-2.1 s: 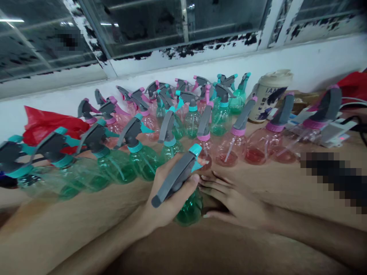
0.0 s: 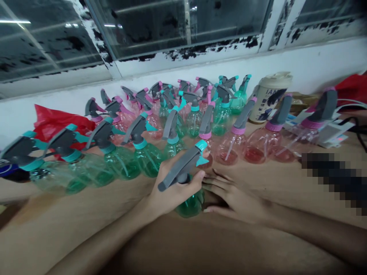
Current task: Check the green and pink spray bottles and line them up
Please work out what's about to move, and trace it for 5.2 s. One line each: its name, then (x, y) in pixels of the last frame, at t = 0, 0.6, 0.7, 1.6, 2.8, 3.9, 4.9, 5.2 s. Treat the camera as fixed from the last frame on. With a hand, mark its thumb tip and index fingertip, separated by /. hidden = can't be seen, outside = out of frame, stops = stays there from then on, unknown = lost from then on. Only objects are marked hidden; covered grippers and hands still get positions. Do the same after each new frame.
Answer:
green spray bottle with grey and teal trigger: (187, 186) (186, 185) (184, 186) outside (39, 184) stops
green spray bottle with grey and teal trigger: (41, 170) (41, 170) (41, 170) (41, 170) (46, 181) outside (198, 202) (200, 199)
left hand: (202, 171)/(202, 161) (192, 190)/(190, 174) (190, 191)/(190, 176) outside outside/(7, 180) outside/(43, 230) (204, 185)/(208, 186) (207, 186)/(221, 177)
right hand: (209, 214)/(199, 186) (208, 213)/(198, 187) (208, 213)/(198, 186) (30, 230)/(42, 202) (38, 199)/(54, 161) outside/(77, 248) (223, 193)/(213, 185) (223, 194)/(214, 183)

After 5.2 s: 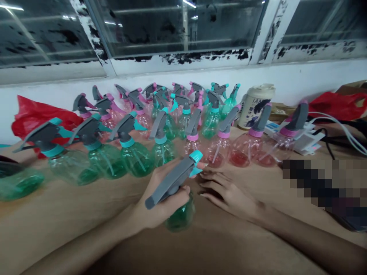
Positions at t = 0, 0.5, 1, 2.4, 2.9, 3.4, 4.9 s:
left hand: (187, 187)/(201, 178) (189, 187)/(207, 170) (185, 187)/(193, 182) (186, 189)/(196, 183) (183, 189)/(195, 181) (184, 190)/(194, 179) (182, 184)/(186, 186)
right hand: (207, 197)/(199, 186) (206, 198)/(202, 189) (207, 198)/(203, 192) (209, 196)/(207, 187) (211, 195)/(208, 183) (210, 196)/(204, 185) (209, 200)/(202, 184)

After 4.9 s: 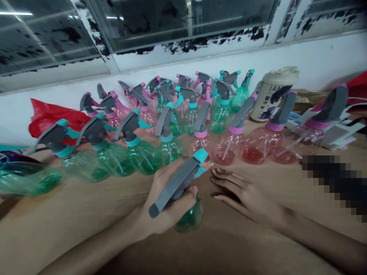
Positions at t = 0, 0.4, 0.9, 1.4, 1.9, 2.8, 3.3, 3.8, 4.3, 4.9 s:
green spray bottle with grey and teal trigger: (186, 198) (186, 198) (185, 198) (184, 200) (185, 198) (184, 199) (185, 198) (184, 197) (184, 199) (75, 208)
left hand: (192, 186)/(195, 188) (191, 186)/(193, 190) (191, 187)/(199, 185) (193, 191)/(202, 185) (191, 189)/(195, 190) (192, 191)/(203, 181) (193, 187)/(199, 182) (202, 192)/(204, 167) (193, 203)/(185, 172) unknown

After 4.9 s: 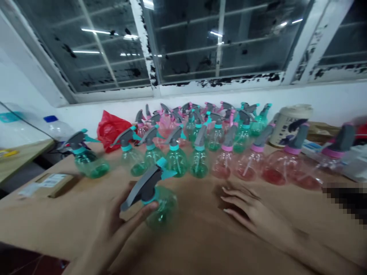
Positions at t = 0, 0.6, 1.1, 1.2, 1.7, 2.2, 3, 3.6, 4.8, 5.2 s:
green spray bottle with grey and teal trigger: (142, 183) (92, 174) (115, 161) (116, 160) stops
green spray bottle with grey and teal trigger: (130, 155) (130, 155) (130, 155) (130, 155) (130, 155) (130, 155) (138, 206) (236, 193) hidden (226, 189)
right hand: (229, 211)/(220, 202) (149, 210)/(144, 200) (132, 167)/(135, 161) (132, 165)/(135, 160) (135, 167)/(138, 164) (123, 207)/(125, 203) (193, 214)/(193, 208) (241, 221)/(235, 178) (253, 220)/(242, 185) (251, 212)/(241, 191)

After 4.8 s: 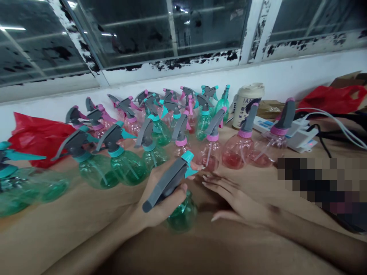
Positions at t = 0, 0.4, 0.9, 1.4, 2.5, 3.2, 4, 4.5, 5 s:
right hand: (213, 220)/(203, 183) (212, 211)/(204, 189) (212, 210)/(203, 189) (214, 208)/(203, 188) stops

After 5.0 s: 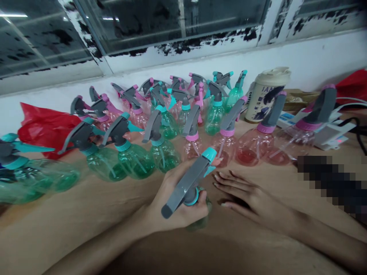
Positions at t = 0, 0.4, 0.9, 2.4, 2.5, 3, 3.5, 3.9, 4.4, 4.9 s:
green spray bottle with grey and teal trigger: (192, 198) (192, 198) (193, 197) (193, 200) (194, 199) (191, 203) (192, 212) (118, 239) (29, 227) (56, 190)
right hand: (227, 206)/(214, 185) (227, 206)/(214, 185) (227, 206)/(214, 185) (227, 206)/(214, 186) (227, 206)/(215, 185) (227, 206)/(214, 185) (223, 204)/(213, 188) (209, 205)/(203, 195) (97, 197)/(105, 187) (82, 179)/(95, 151)

